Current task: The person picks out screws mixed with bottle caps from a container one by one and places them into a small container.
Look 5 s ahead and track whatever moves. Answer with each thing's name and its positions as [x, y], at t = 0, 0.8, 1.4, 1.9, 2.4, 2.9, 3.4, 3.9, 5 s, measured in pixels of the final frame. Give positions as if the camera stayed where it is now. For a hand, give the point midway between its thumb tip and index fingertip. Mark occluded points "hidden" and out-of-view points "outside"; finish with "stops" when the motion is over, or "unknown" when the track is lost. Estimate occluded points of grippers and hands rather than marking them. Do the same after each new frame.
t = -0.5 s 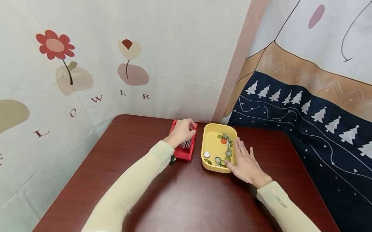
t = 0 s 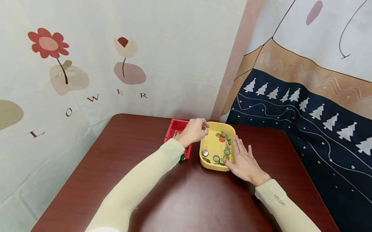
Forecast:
left hand: [203, 129] [217, 136] [221, 142] [224, 140] [227, 140] [226, 140] [222, 143] [220, 143] [217, 143]

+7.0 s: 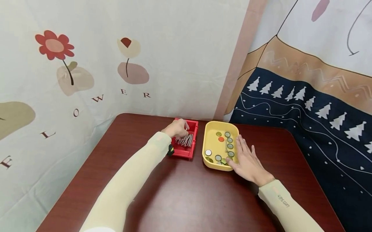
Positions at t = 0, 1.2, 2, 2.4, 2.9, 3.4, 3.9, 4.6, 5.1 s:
left hand: [183, 132] [184, 130] [197, 125] [211, 130] [220, 139] [225, 147] [222, 146] [216, 145] [215, 144]

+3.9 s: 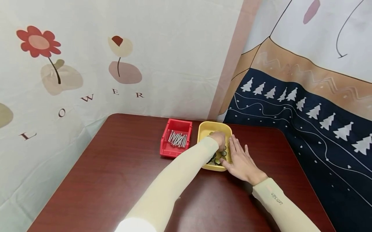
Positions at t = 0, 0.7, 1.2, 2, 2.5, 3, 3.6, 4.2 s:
silver screw: hidden hidden hidden [213, 136] [206, 133] [198, 130] [188, 128] [182, 129]
left hand: [216, 147] [211, 145] [210, 144] [211, 139] [205, 137] [196, 132] [185, 129] [178, 131]

